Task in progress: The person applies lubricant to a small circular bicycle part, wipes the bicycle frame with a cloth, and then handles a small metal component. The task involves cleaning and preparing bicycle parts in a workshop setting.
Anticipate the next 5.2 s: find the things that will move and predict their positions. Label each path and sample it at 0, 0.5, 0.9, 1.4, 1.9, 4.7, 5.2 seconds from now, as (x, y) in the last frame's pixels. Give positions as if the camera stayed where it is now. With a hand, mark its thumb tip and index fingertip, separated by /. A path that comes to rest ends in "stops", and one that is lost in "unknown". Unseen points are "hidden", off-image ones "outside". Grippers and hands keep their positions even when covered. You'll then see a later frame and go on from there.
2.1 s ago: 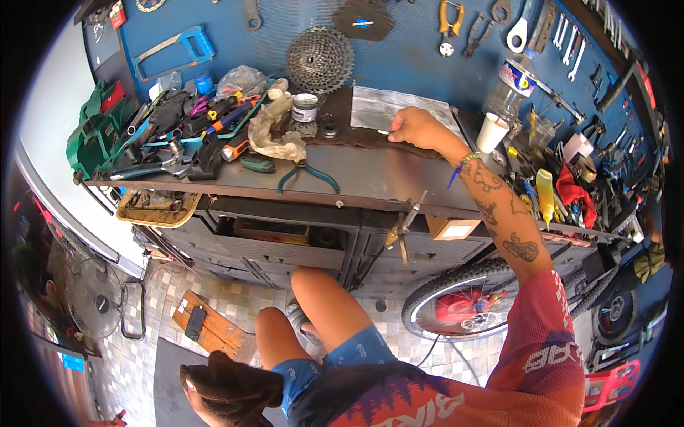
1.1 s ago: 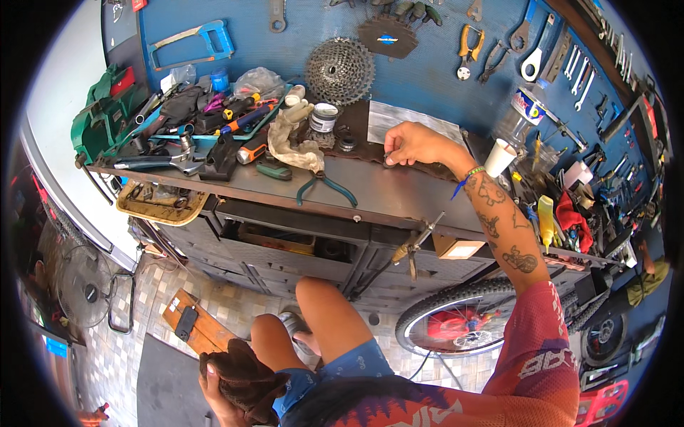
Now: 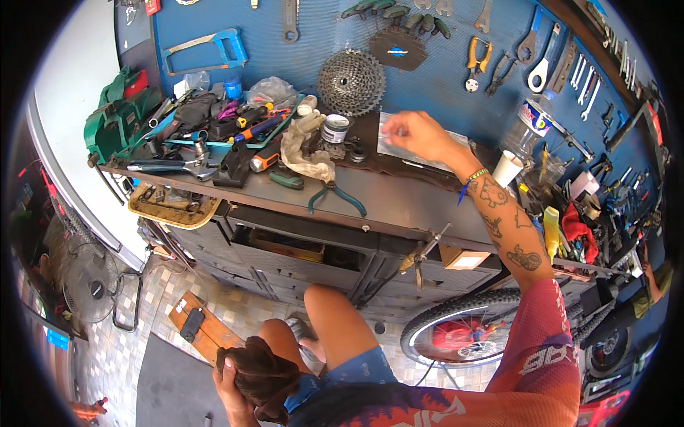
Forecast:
stained beige rag: (299, 152) (341, 108) (566, 189) (583, 213) (583, 213) hidden hidden
dark brown cloth: (263, 377) (266, 386) (251, 364) (341, 325) (579, 240) hidden hidden
left hand: (226, 359)/(233, 349) (225, 370)/(233, 360) (229, 345)/(235, 336) (315, 322)/(303, 286) (313, 190)/(319, 169) unknown
right hand: (384, 148)/(383, 139) (347, 86)/(347, 89) (566, 147)/(568, 159) (499, 302)/(498, 228) (594, 209)/(601, 198) unknown

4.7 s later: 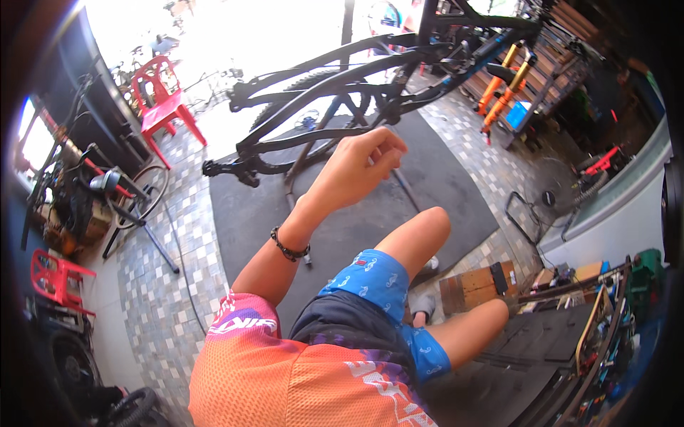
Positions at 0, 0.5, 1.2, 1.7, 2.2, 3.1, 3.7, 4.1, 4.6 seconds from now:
left hand: (402, 155)/(396, 161) (336, 173)/(340, 170) (291, 100)/(291, 94) (313, 94)/(311, 95) (307, 90)/(306, 99) (314, 88)/(287, 101) (316, 90)/(284, 101) (334, 93)/(303, 110) (329, 93)/(298, 104)

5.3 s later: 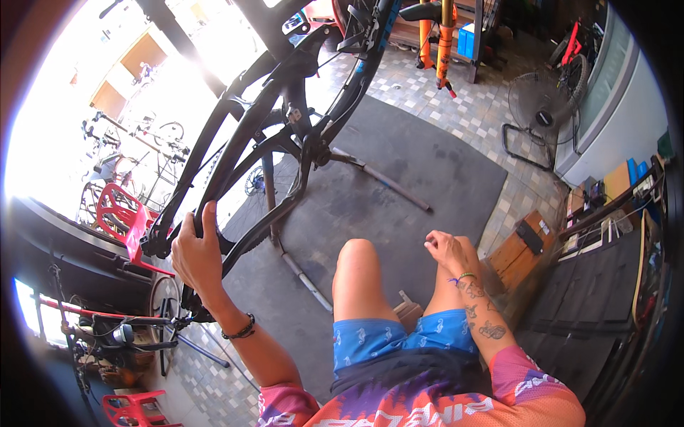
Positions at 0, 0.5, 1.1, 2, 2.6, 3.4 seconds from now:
left hand: (210, 202)/(196, 224) (210, 201)/(190, 217) (211, 201)/(188, 215) (210, 201)/(187, 215) (209, 201)/(190, 216) (220, 210)/(211, 238)

